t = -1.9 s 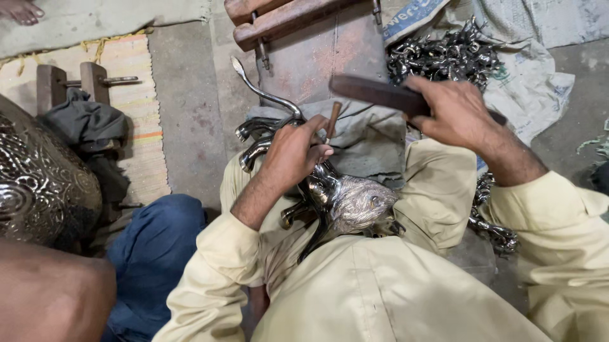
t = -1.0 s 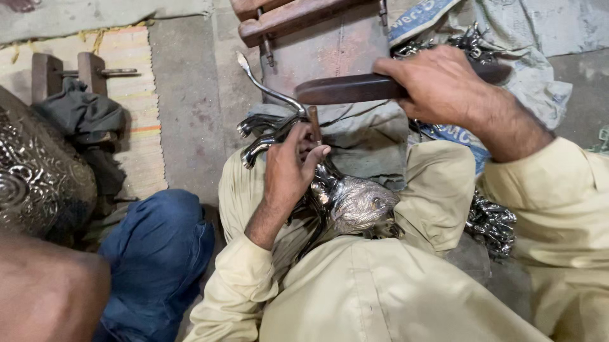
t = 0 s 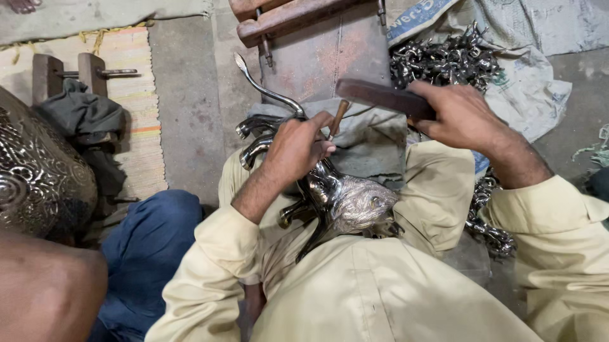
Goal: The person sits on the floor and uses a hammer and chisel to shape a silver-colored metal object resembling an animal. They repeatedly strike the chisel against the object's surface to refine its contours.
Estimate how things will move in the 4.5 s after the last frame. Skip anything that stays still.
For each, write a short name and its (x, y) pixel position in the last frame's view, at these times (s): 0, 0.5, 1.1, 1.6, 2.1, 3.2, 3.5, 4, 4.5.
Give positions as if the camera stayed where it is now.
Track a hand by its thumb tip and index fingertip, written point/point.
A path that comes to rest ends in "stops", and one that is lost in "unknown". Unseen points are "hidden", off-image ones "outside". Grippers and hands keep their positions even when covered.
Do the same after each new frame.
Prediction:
dark wooden mallet stick: (417, 105) (393, 73) (401, 80) (426, 119) (428, 112) (386, 69) (397, 68) (411, 110) (407, 84)
small brown chisel: (336, 123) (305, 124) (295, 110) (345, 124) (336, 119) (303, 131) (300, 133) (323, 118) (307, 122)
left hand: (334, 148)/(331, 123) (318, 142)/(300, 129) (315, 131)/(303, 114) (340, 150)/(344, 123) (338, 143)/(332, 124) (320, 143)/(302, 142) (314, 143)/(301, 135) (328, 141)/(319, 121) (319, 133)/(305, 116)
right hand: (415, 124)/(408, 93) (393, 88)/(366, 60) (396, 104)/(396, 77) (416, 139)/(420, 108) (428, 128)/(413, 95) (381, 78)/(360, 53) (395, 84)/(369, 67) (403, 130)/(403, 96) (404, 100)/(393, 74)

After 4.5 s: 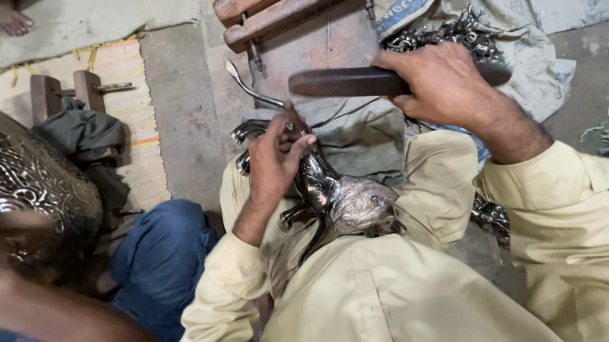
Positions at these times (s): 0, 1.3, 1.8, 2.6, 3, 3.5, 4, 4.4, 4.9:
dark wooden mallet stick: (400, 80) (319, 45) (374, 65) (399, 77) (408, 139) (420, 183) (415, 181) (427, 177) (414, 184)
small brown chisel: (300, 123) (288, 134) (296, 144) (307, 121) (265, 155) (268, 172) (282, 210) (288, 212) (298, 218)
silver metal lion figurine: (319, 179) (319, 179) (319, 179) (319, 179) (319, 179) (319, 179) (308, 170) (307, 171) (321, 176)
left hand: (312, 134)/(297, 117) (308, 146)/(289, 144) (307, 151)/(290, 133) (313, 143)/(302, 121) (285, 168)/(274, 150) (283, 179)/(274, 164) (289, 213)/(286, 200) (296, 216)/(291, 202) (309, 227)/(305, 209)
right hand: (398, 96)/(385, 70) (339, 59)/(318, 29) (367, 76)/(339, 65) (406, 93)/(381, 64) (393, 160)/(394, 144) (406, 181)/(406, 181) (400, 179)/(403, 180) (411, 181)/(410, 174) (390, 214)/(397, 194)

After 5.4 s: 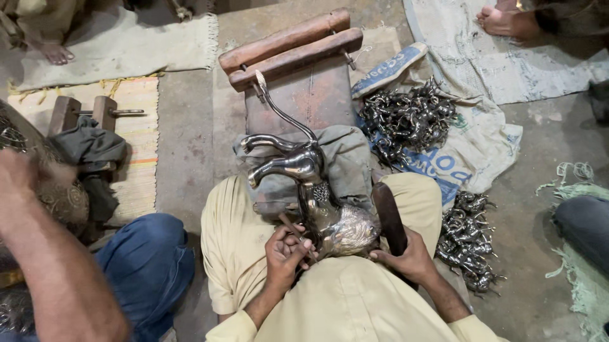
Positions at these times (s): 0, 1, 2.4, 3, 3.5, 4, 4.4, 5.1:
dark wooden mallet stick: (394, 228) (403, 208) (319, 96) (357, 132) (408, 159) (418, 181) (398, 167) (406, 149)
small brown chisel: (297, 235) (302, 158) (266, 171) (304, 159) (320, 168) (318, 170) (297, 158) (313, 172)
left hand: (307, 242)/(302, 228) (305, 179)/(300, 160) (287, 177)/(273, 177) (304, 179)/(300, 158) (312, 182)/(315, 165) (309, 179)/(325, 163) (301, 177)/(294, 158) (307, 185)/(312, 165)
right hand: (371, 255)/(380, 235) (393, 218)/(385, 199) (312, 110)/(290, 103) (350, 154)/(350, 127) (409, 169)/(396, 140) (417, 193)/(409, 162) (388, 184)/(392, 157) (404, 155)/(392, 133)

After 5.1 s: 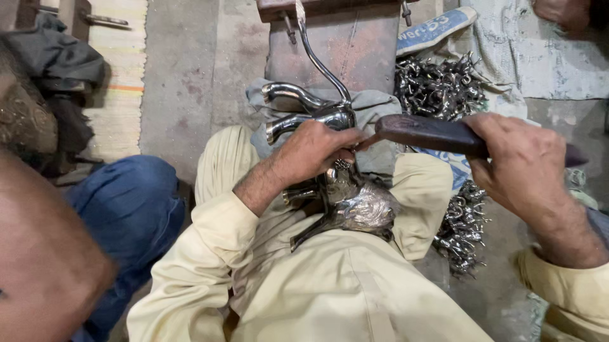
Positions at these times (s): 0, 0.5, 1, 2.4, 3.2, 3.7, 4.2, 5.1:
dark wooden mallet stick: (476, 140) (486, 119) (462, 100) (468, 115) (455, 95) (421, 57) (425, 94) (418, 85)
small brown chisel: (362, 145) (356, 134) (347, 128) (354, 138) (335, 123) (313, 115) (327, 121) (334, 127)
left hand: (351, 158)/(362, 137) (348, 154)/(352, 135) (343, 150)/(344, 128) (342, 157)/(353, 137) (333, 141)/(332, 117) (321, 136)/(319, 121) (334, 143)/(326, 121) (340, 147)/(331, 124)
right hand: (470, 146)/(466, 119) (468, 131)/(486, 104) (461, 115)/(459, 73) (464, 132)/(453, 102) (447, 107)/(434, 80) (408, 68)/(382, 50) (409, 124)/(414, 87) (407, 102)/(408, 67)

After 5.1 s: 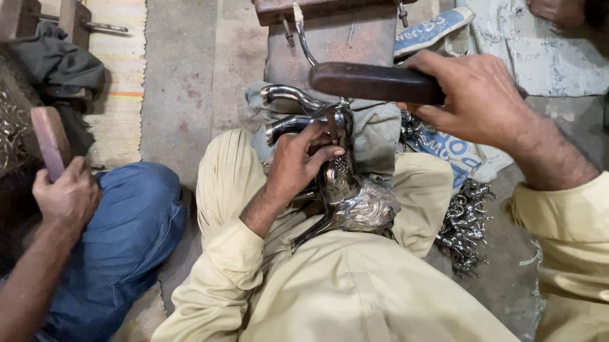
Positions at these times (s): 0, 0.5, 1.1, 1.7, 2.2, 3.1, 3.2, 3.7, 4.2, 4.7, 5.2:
dark wooden mallet stick: (417, 86) (464, 112) (472, 115) (435, 83) (437, 88) (475, 112) (462, 141) (457, 102) (434, 77) (430, 76) (422, 95)
small brown chisel: (333, 129) (360, 137) (342, 127) (332, 132) (318, 134) (360, 142) (364, 142) (331, 129) (310, 136) (310, 138) (300, 129)
left hand: (340, 149)/(330, 126) (349, 156)/(354, 142) (340, 147)/(340, 124) (337, 152)/(331, 136) (330, 148)/(323, 134) (350, 161)/(356, 143) (351, 162)/(356, 146) (333, 150)/(332, 134) (327, 149)/(318, 138) (326, 153)/(314, 146) (320, 146)/(312, 132)
right hand: (406, 104)/(407, 68) (475, 135)/(474, 103) (460, 126)/(470, 100) (423, 97)/(402, 67) (427, 107)/(399, 80) (465, 135)/(477, 110) (464, 154)/(462, 130) (451, 113)/(454, 86) (421, 91)/(400, 75) (417, 82)/(393, 69) (416, 111)/(406, 83)

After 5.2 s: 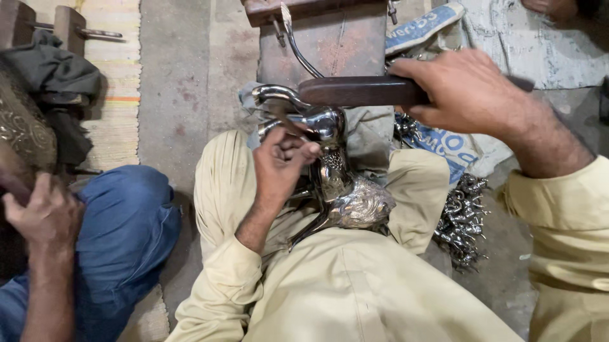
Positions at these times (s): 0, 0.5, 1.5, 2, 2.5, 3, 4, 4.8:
dark wooden mallet stick: (415, 90) (449, 89) (423, 82) (431, 84) (459, 99) (461, 171) (436, 95) (464, 127)
small brown chisel: (293, 128) (331, 141) (321, 139) (315, 140) (351, 148) (369, 158) (319, 144) (358, 153)
left hand: (314, 145)/(306, 131) (333, 153)/(329, 131) (331, 152)/(323, 140) (332, 153)/(319, 148) (348, 163)/(352, 142) (347, 172)/(358, 158) (332, 154)/(326, 145) (347, 171)/(353, 157)
right hand: (409, 107)/(398, 79) (442, 106)/(427, 75) (424, 98)/(411, 65) (429, 100)/(414, 66) (466, 117)/(464, 90) (460, 179)/(461, 151) (431, 100)/(422, 72) (465, 144)/(470, 118)

